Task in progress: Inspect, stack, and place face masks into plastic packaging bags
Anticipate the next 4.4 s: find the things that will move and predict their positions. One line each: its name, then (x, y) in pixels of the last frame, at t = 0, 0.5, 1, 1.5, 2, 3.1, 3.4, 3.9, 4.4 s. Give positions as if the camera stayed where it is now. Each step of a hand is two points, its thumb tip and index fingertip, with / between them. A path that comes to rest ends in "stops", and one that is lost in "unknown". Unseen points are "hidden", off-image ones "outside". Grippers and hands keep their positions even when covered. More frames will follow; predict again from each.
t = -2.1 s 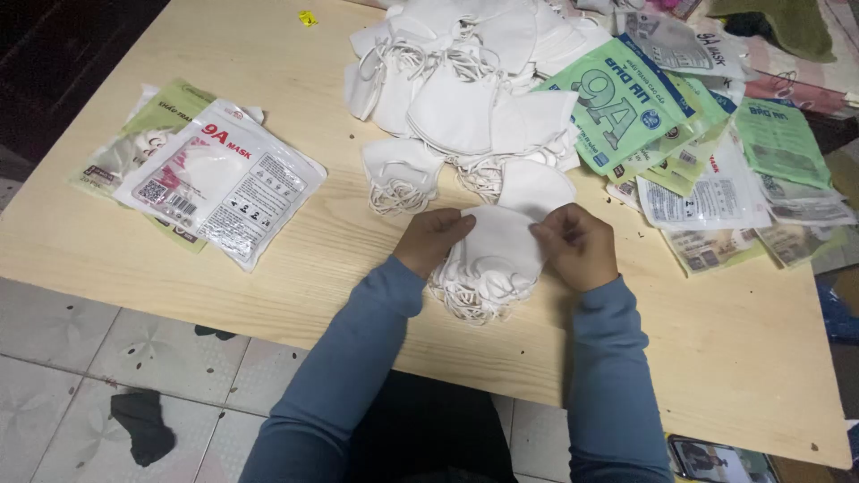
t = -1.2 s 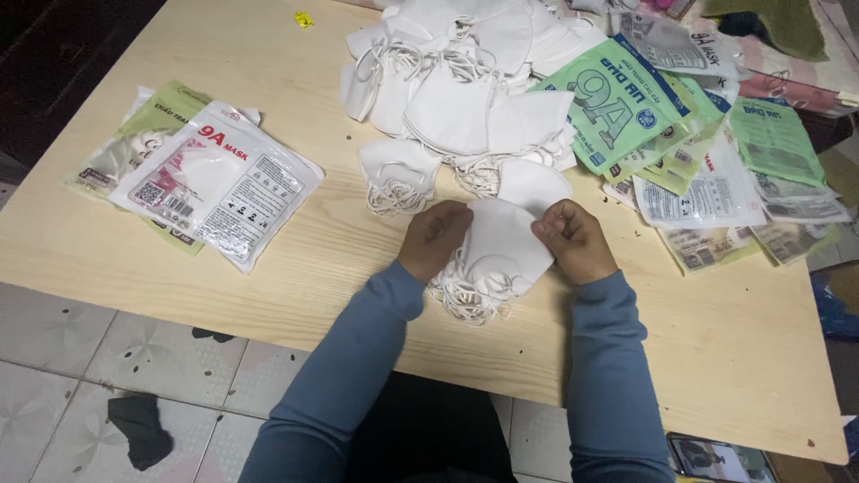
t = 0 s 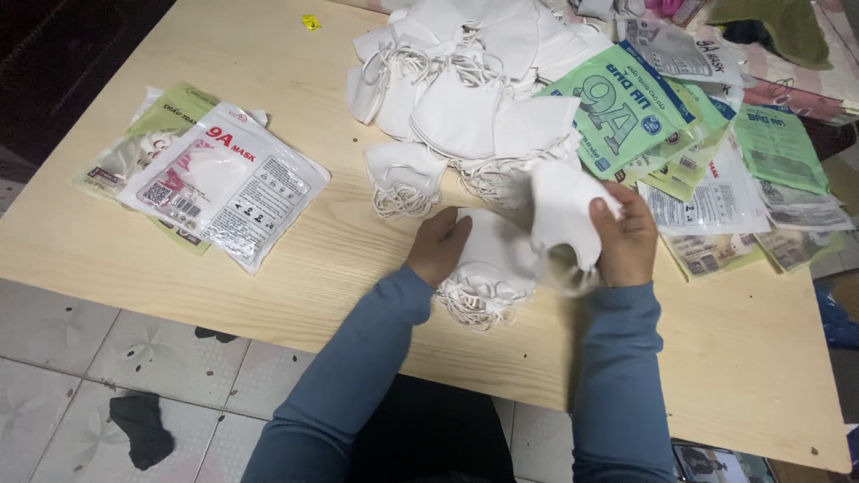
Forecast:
white face mask: (566, 217) (502, 243) hidden hidden hidden hidden hidden hidden hidden
white face mask: hidden hidden hidden hidden (533, 251) (515, 257) (534, 262) (518, 257) (542, 249)
left hand: (468, 223)/(455, 219) (474, 210)/(466, 204) (475, 222)/(484, 216) (475, 224)/(486, 212) (469, 217)/(475, 207) (470, 212)/(466, 204) (465, 209)/(454, 203) (474, 207)/(472, 202) (469, 221)/(463, 214)
right hand: (600, 198)/(612, 186) (520, 231)/(539, 209) (509, 235)/(514, 213) (503, 244)/(515, 225) (553, 239)/(560, 228) (512, 247)/(526, 218) (534, 250)/(546, 228) (519, 238)/(529, 231) (569, 215)/(578, 207)

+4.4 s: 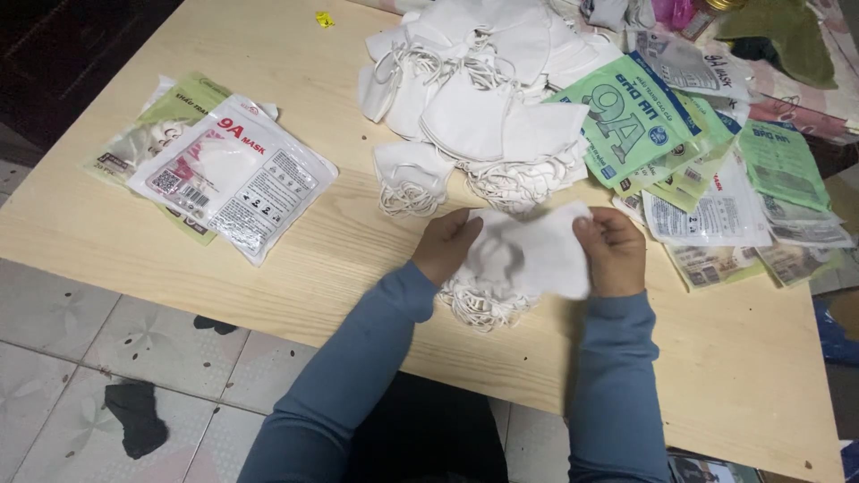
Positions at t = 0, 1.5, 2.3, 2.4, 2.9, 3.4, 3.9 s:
stack of white face masks: (486, 268) (505, 222) (531, 189) stops
small stack of white face masks: hidden (430, 190) (483, 242) (483, 243) (474, 244) (486, 258) (490, 252)
white face mask: hidden hidden (540, 204) (540, 204) (514, 252) (497, 257) hidden
left hand: (476, 222)/(470, 215) (387, 167)/(398, 169) (463, 209)/(467, 208) (465, 211)/(467, 209) (461, 218)/(469, 216) (476, 217)/(484, 216) (473, 218)/(476, 218)
right hand: (576, 219)/(585, 212) (516, 232)/(537, 190) (557, 199)/(572, 176) (562, 199)/(571, 181) (529, 226)/(537, 213) (509, 229)/(512, 227) (543, 211)/(577, 183)

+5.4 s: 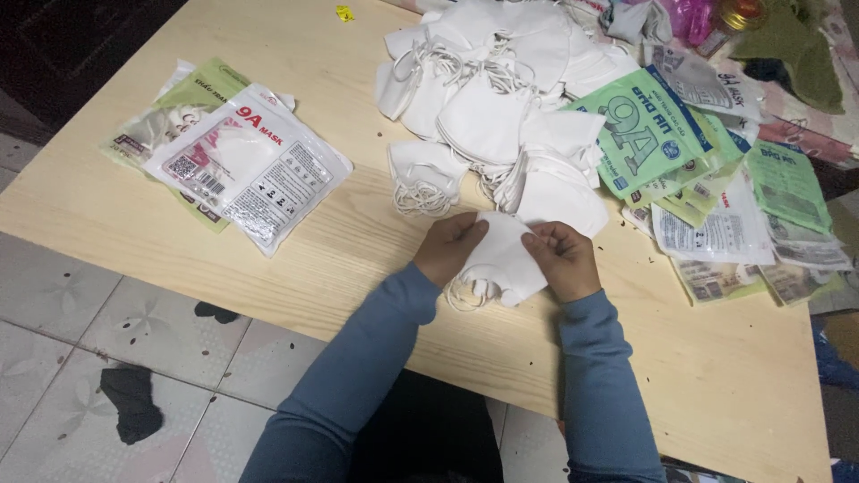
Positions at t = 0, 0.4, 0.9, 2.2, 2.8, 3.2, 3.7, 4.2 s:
white face mask: hidden (552, 205) (551, 246) hidden hidden hidden hidden hidden
white face mask: hidden hidden hidden (564, 213) (575, 219) (519, 250) (509, 253) hidden
left hand: (485, 221)/(491, 220) (489, 223)/(488, 221) (476, 222)/(472, 217) (491, 230)/(491, 221) (482, 225)/(484, 217) (488, 219)/(484, 212) (485, 225)/(488, 217) (492, 229)/(496, 226)
right hand: (527, 237)/(531, 236) (553, 221)/(586, 194) (570, 235)/(577, 229) (572, 223)/(594, 211) (613, 216)/(629, 219) (542, 231)/(553, 227) (541, 225)/(544, 223) (562, 230)/(606, 202)

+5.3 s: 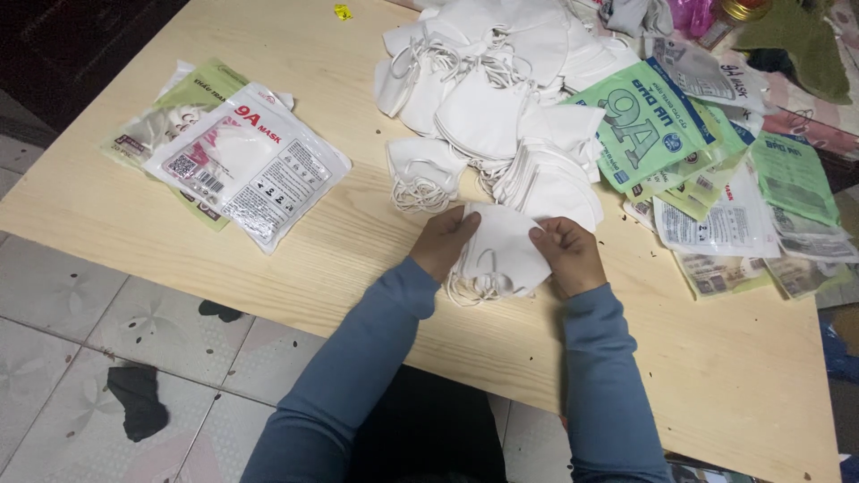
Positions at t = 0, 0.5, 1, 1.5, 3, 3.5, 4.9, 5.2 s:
white face mask: hidden (556, 198) (567, 209) (506, 257) hidden hidden hidden hidden
white face mask: hidden hidden hidden (559, 195) (516, 252) (513, 254) hidden hidden
white face mask: hidden hidden hidden hidden hidden (559, 191) (574, 210) (550, 237)
left hand: (483, 214)/(483, 210) (483, 216)/(480, 207) (470, 226)/(489, 218) (482, 206)/(486, 210) (473, 217)/(476, 220) (485, 223)/(485, 224) (468, 216)/(468, 216) (476, 217)/(475, 215)
right hand: (533, 228)/(535, 230) (562, 220)/(593, 198) (596, 211)/(604, 211) (523, 237)/(528, 235) (544, 232)/(547, 229) (557, 216)/(566, 215) (611, 206)/(621, 208) (574, 218)/(578, 215)

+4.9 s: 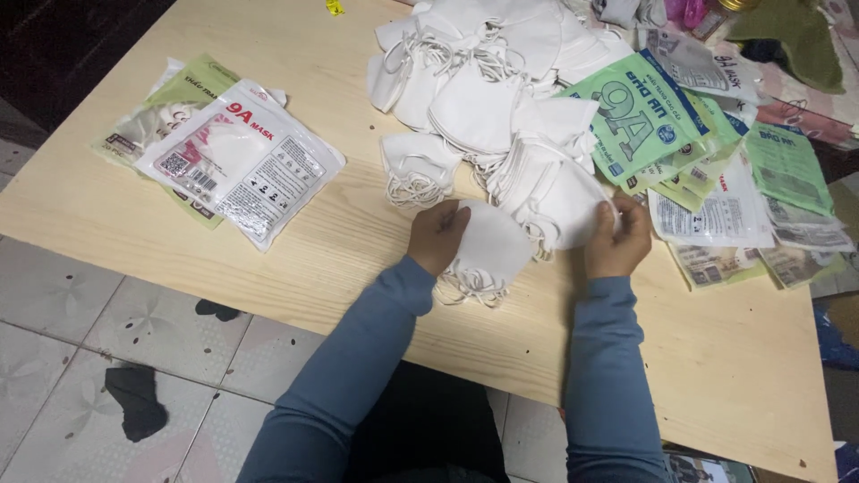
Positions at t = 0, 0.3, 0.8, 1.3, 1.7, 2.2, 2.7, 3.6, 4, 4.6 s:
white face mask: (569, 205) (546, 233) (504, 244) hidden hidden hidden hidden hidden hidden hidden
white face mask: hidden hidden (552, 189) (552, 189) (550, 195) (546, 229) (508, 250) hidden hidden hidden
white face mask: hidden hidden hidden hidden hidden hidden (551, 190) (551, 190) (576, 195) (507, 248)
left hand: (464, 213)/(464, 213) (472, 214)/(471, 212) (482, 213)/(487, 211) (481, 216)/(484, 215) (477, 218)/(481, 218) (477, 217)/(477, 218) (488, 218)/(490, 215) (485, 222)/(487, 221) (481, 219)/(472, 213) (486, 217)/(483, 211)
right hand: (606, 201)/(615, 203) (569, 213)/(573, 211) (526, 224)/(531, 223) (571, 210)/(591, 199) (566, 219)/(589, 208) (560, 220)/(573, 217) (527, 240)/(536, 239) (554, 222)/(590, 196) (616, 202)/(625, 205) (532, 232)/(540, 230)

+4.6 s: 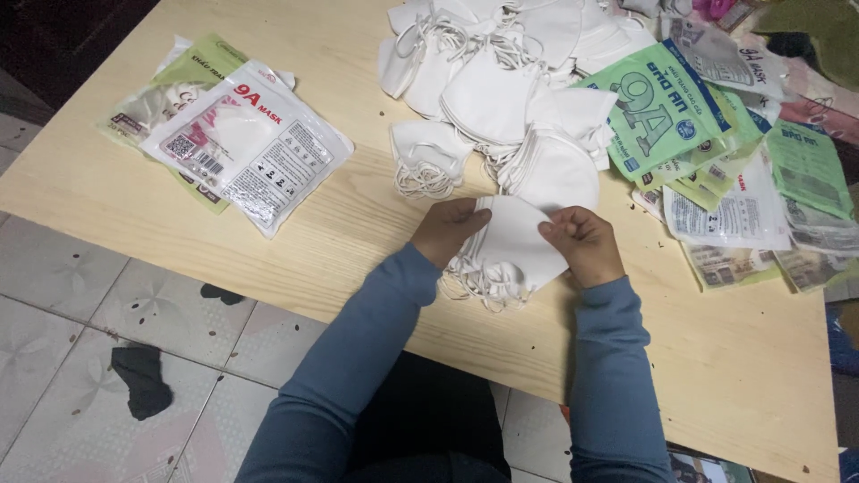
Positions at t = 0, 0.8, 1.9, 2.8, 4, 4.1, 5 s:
white face mask: (558, 174) (559, 184) (515, 234) hidden hidden hidden hidden
white face mask: hidden hidden (559, 173) (577, 202) (510, 258) (510, 257) hidden
white face mask: hidden hidden hidden hidden (546, 179) (546, 179) (519, 232)
left hand: (498, 209)/(495, 203) (495, 215)/(491, 208) (488, 210)/(487, 201) (490, 214)/(495, 207) (491, 222)/(488, 225) (491, 224)/(486, 223) (483, 200)/(485, 204)
right hand: (544, 226)/(552, 224) (575, 211)/(596, 205) (551, 216)/(557, 223) (603, 209)/(616, 208) (573, 202)/(588, 195) (566, 202)/(582, 197) (555, 226)/(564, 224)

